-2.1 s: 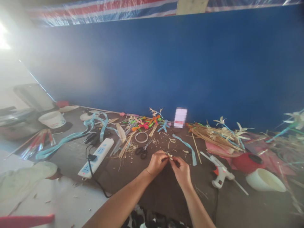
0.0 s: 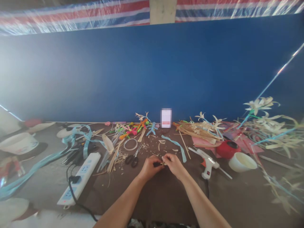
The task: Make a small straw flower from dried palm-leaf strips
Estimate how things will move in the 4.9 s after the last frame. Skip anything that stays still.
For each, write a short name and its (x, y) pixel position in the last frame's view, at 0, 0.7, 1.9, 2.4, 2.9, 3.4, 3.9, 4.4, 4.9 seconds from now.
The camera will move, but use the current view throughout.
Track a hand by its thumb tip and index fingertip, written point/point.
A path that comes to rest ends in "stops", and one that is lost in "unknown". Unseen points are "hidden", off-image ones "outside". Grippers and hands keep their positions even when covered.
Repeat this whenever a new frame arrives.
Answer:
small straw flower: (163, 163) (164, 162) (160, 158) (160, 157) (160, 157) (161, 159) (162, 163) (162, 161) (160, 160)
small palm-leaf petal piece: (175, 150) (175, 150) (175, 150) (166, 161) (163, 159) hidden hidden hidden hidden
left hand: (164, 166)/(163, 164) (164, 166)/(163, 164) (161, 162)/(160, 161) (161, 162)/(160, 160) (161, 161)/(161, 159) (162, 164)/(161, 163) (163, 167)/(163, 167) (163, 165)/(164, 164) (163, 164)/(163, 163)
right hand: (164, 156)/(164, 162) (168, 155)/(165, 160) (175, 150)/(175, 150) (168, 159)/(166, 158) (166, 160)/(165, 159) (162, 163)/(162, 165) stops

